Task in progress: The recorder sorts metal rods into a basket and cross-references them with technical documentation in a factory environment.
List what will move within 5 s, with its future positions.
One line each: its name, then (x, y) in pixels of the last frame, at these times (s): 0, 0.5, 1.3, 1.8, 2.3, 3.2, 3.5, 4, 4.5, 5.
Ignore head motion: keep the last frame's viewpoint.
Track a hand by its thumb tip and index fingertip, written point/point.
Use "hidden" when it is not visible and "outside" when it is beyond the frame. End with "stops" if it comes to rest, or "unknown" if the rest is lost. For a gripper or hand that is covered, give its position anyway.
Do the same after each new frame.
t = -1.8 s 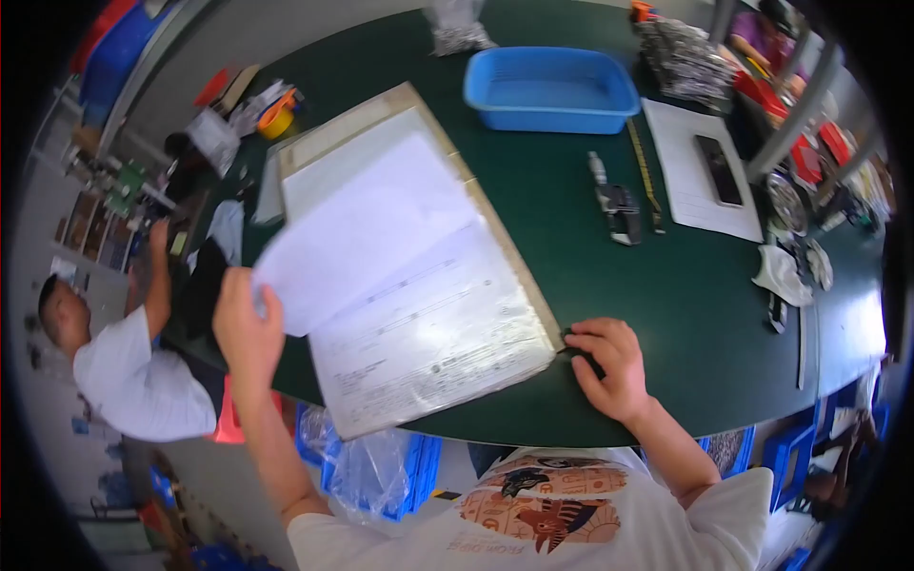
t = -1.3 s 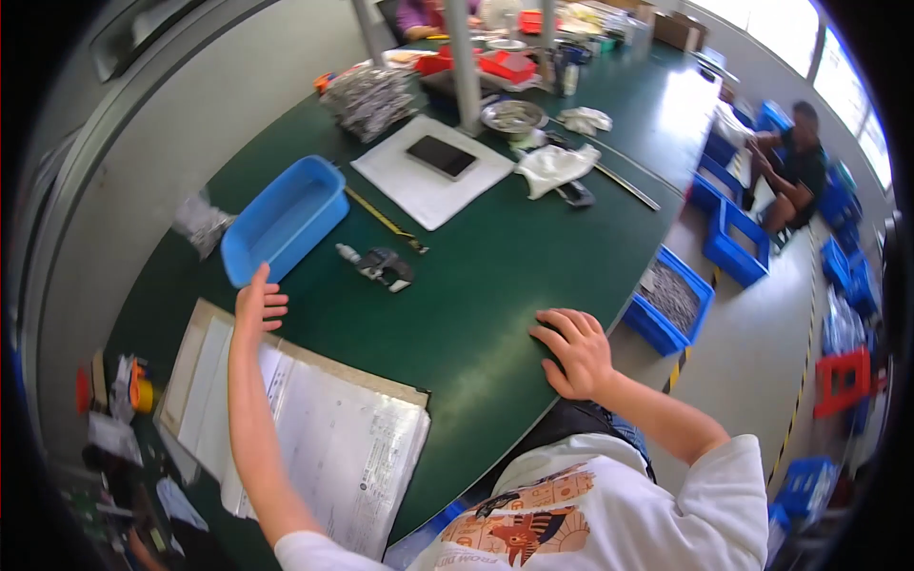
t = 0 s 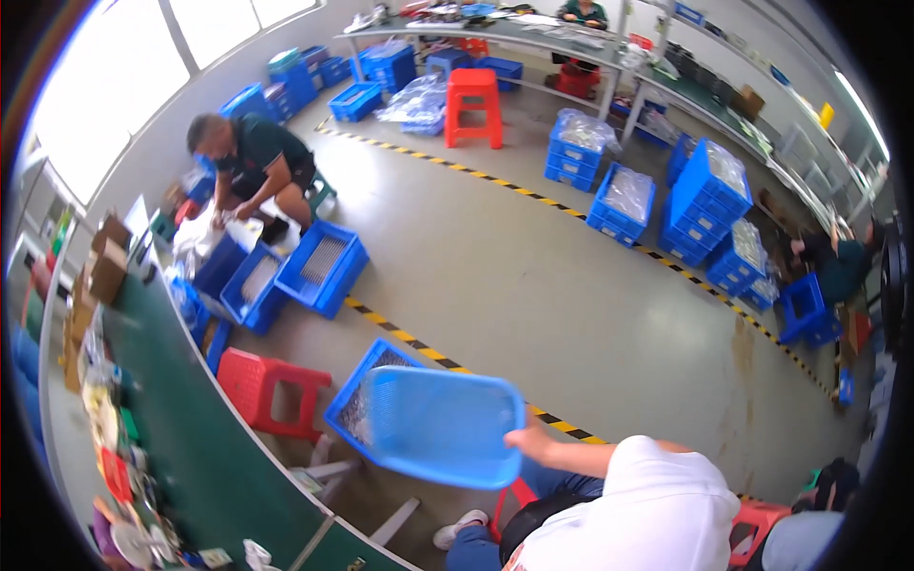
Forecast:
light blue plastic basket: (443, 425) (632, 372) (650, 337) (636, 280) (656, 169) (514, 140) (525, 154) (536, 153) (544, 110) (556, 145)
white glove: hidden hidden hidden hidden (468, 40) (471, 149) (471, 161) (478, 159) (515, 132) (504, 143)
left hand: outside (183, 478)/(174, 477) unknown
right hand: (507, 442)/(505, 423) (635, 402)/(646, 407) (655, 368)/(658, 381) (645, 297)/(652, 317) (663, 185)/(669, 202) (528, 148)/(532, 163) (525, 163)/(529, 188) (544, 167)/(539, 180) (534, 127)/(525, 132) (530, 159)/(526, 164)

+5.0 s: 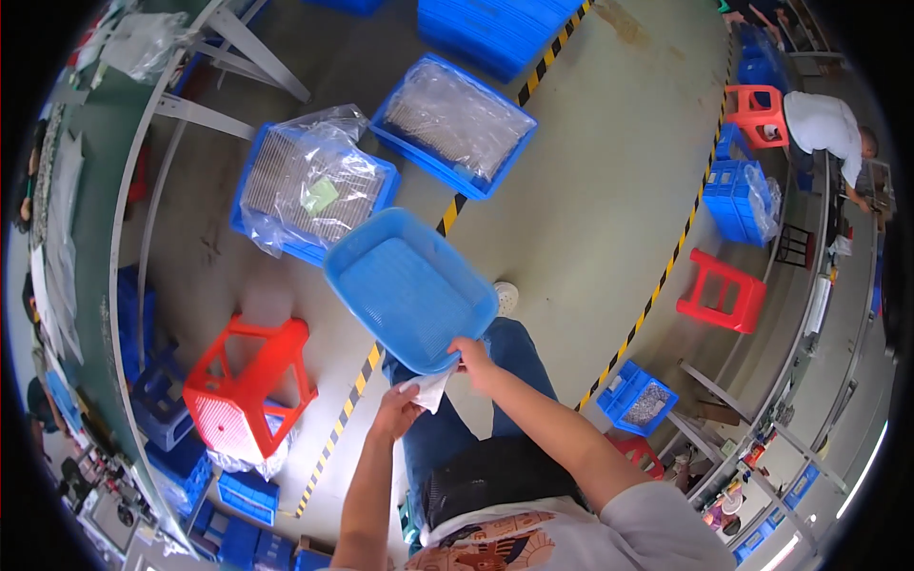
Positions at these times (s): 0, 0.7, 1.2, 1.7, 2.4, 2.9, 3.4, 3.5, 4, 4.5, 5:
light blue plastic basket: (410, 290) (372, 214) (318, 193) stops
white glove: (427, 388) (462, 331) (485, 297) (450, 218) (430, 202) (416, 191) (417, 186) (418, 184) (413, 177) (464, 190) (485, 189)
clear plastic crate liner: (457, 121) (457, 121) (457, 121) (447, 140) (445, 149) (445, 140) (444, 142) (446, 140) (455, 123) stops
green paper label card: hidden hidden hidden hidden (460, 174) hidden hidden hidden (468, 142) (485, 140) (501, 133)
left hand: (418, 381)/(425, 376) (450, 328)/(453, 347) (480, 305)/(474, 315) (432, 196)/(421, 190) (422, 202)/(398, 198) (417, 193)/(400, 188) (419, 187)/(404, 182) (418, 183)/(402, 176) (417, 168)/(390, 163) (463, 160)/(462, 160) (471, 159)/(473, 159)
right hand: (451, 341)/(452, 341) (423, 250)/(427, 233) (483, 191)/(485, 171) (465, 205)/(442, 192) (478, 188)/(475, 182) (457, 174)/(453, 168) (460, 174)/(457, 168) (461, 172)/(458, 167) (466, 153)/(458, 143) (496, 155)/(474, 131) (505, 153)/(492, 135)

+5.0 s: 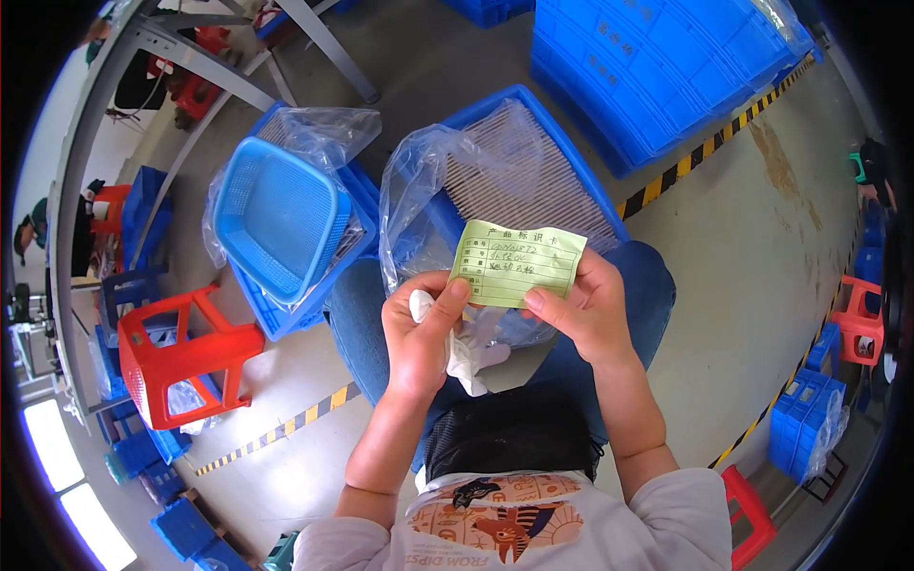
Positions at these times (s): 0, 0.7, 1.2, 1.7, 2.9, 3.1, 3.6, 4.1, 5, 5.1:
white glove: (457, 350) (461, 351) (464, 349) (466, 347) (422, 323) (404, 326) (477, 294) (480, 270) (555, 262) (564, 254)
clear plastic crate liner: (460, 193) (460, 193) (460, 193) (460, 193) (453, 228) stops
green paper label card: (517, 266) (522, 273) (529, 275) (531, 282) (474, 254) stops
left hand: (459, 283)/(468, 283) (462, 289)/(468, 269) (465, 285)/(470, 279) (462, 282)/(467, 282) (400, 295)/(364, 271) (375, 305)/(356, 277) (471, 298)/(454, 284) (484, 295)/(482, 280) (564, 338)/(567, 335) (560, 323)/(561, 321)
right hand: (530, 298)/(528, 251) (540, 305)/(535, 263) (565, 275)/(540, 264) (573, 278)/(544, 267) (487, 275)/(493, 273) (502, 292)/(512, 282) (498, 306)/(499, 287) (529, 301)/(520, 286) (556, 215)/(533, 189) (556, 209)/(548, 174)

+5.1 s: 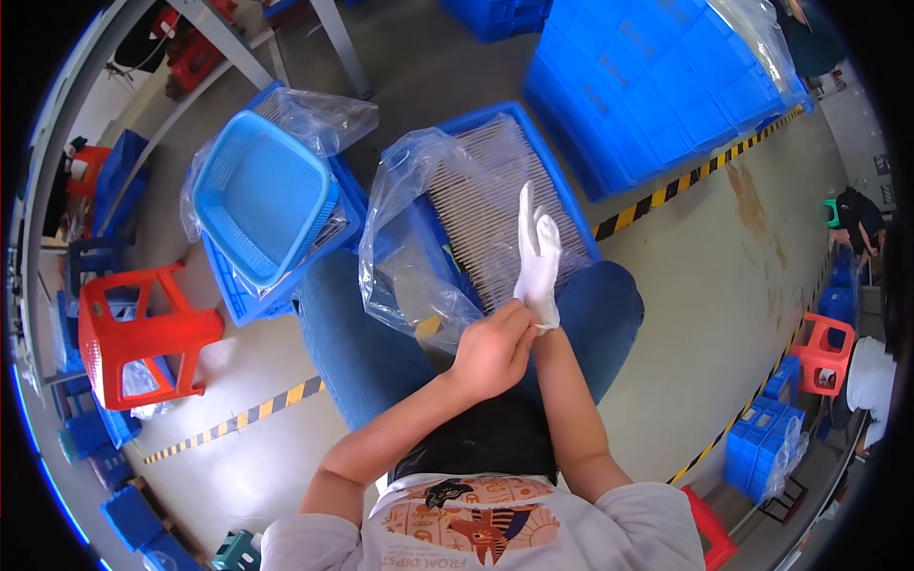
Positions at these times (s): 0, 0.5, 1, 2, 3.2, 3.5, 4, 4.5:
left hand: (529, 331)/(531, 329) (409, 289)/(395, 256) (360, 325)/(342, 297) (366, 319)/(351, 300) (372, 316)/(359, 298) stops
right hand: (534, 223)/(528, 189) (432, 223)/(427, 205) (474, 193)/(462, 185) (433, 210)/(436, 196) (451, 204)/(441, 197) (428, 190)/(431, 191) (427, 187)/(428, 191) (434, 197)/(437, 198)

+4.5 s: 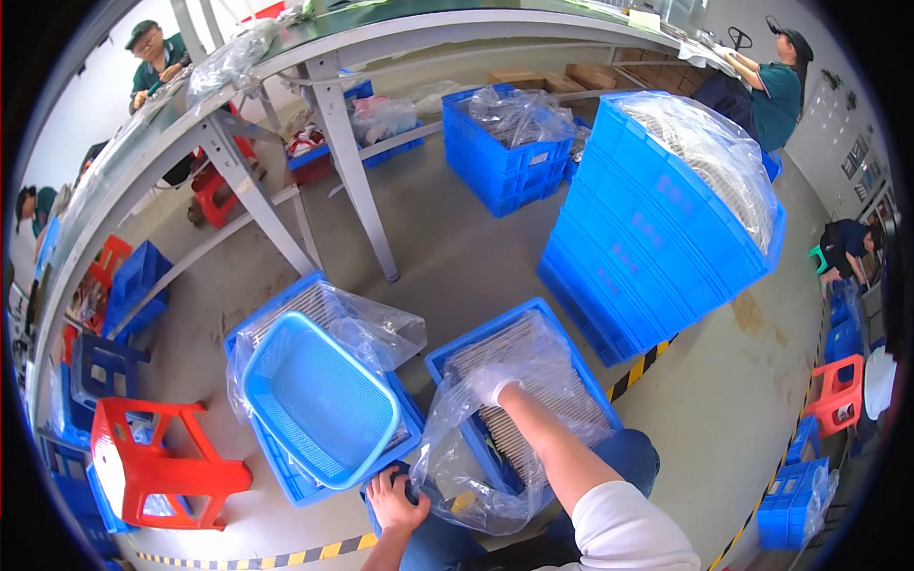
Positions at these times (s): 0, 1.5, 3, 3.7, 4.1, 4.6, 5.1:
bunch of metal rods: hidden (497, 471) (321, 414) stops
left hand: (420, 496)/(407, 481) (434, 483)/(419, 468) stops
right hand: (471, 385)/(471, 384) (521, 541)/(519, 536) (514, 416)/(512, 416) (484, 392)/(481, 385) (494, 393)/(489, 387) (500, 407)/(495, 387) (515, 398)/(502, 385)

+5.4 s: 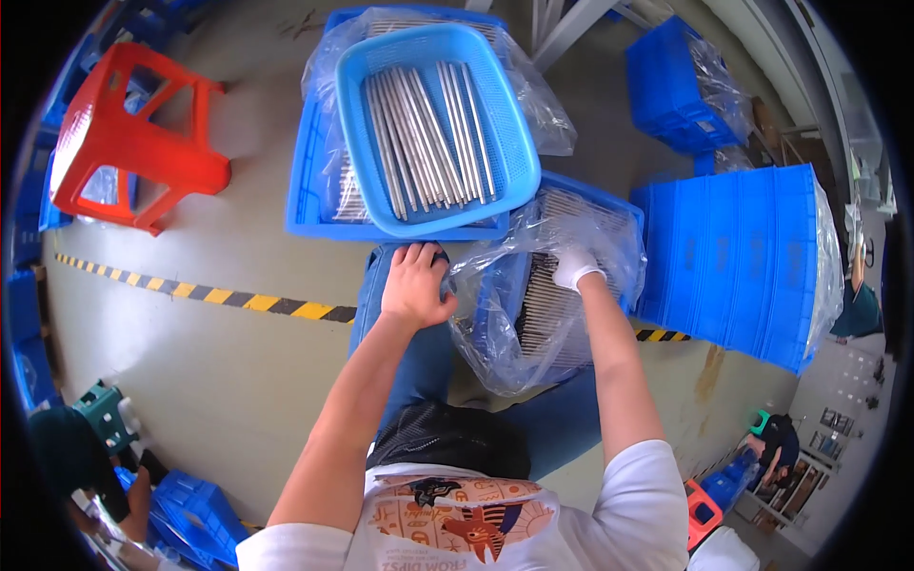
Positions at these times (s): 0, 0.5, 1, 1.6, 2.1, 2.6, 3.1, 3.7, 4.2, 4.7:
light blue plastic basket: (437, 130) (437, 130) (437, 130) (437, 130) (437, 130) (437, 130) (441, 116) (434, 113) (485, 224) outside
clear plastic crate liner: (543, 290) (543, 290) (543, 290) (543, 290) (543, 290) (549, 288) (582, 270) stops
bunch of metal rods: hidden (569, 285) (524, 285) (454, 128) (465, 127) stops
left hand: (448, 293)/(441, 269) (457, 291)/(447, 268) (459, 291)/(447, 267) (460, 295)/(448, 271) (442, 270)/(447, 254) (549, 295)/(551, 282) (447, 74)/(428, 45) (388, 45)/(372, 32) (308, 163)/(311, 162) outside/(770, 553)
right hand: (562, 270)/(552, 255) (576, 306)/(573, 302) (532, 373)/(539, 371) (459, 174)/(466, 173) (610, 298)/(636, 293) (574, 359)/(580, 348) (464, 191)/(454, 204) (460, 199)/(472, 197) (611, 323)/(626, 301) outside

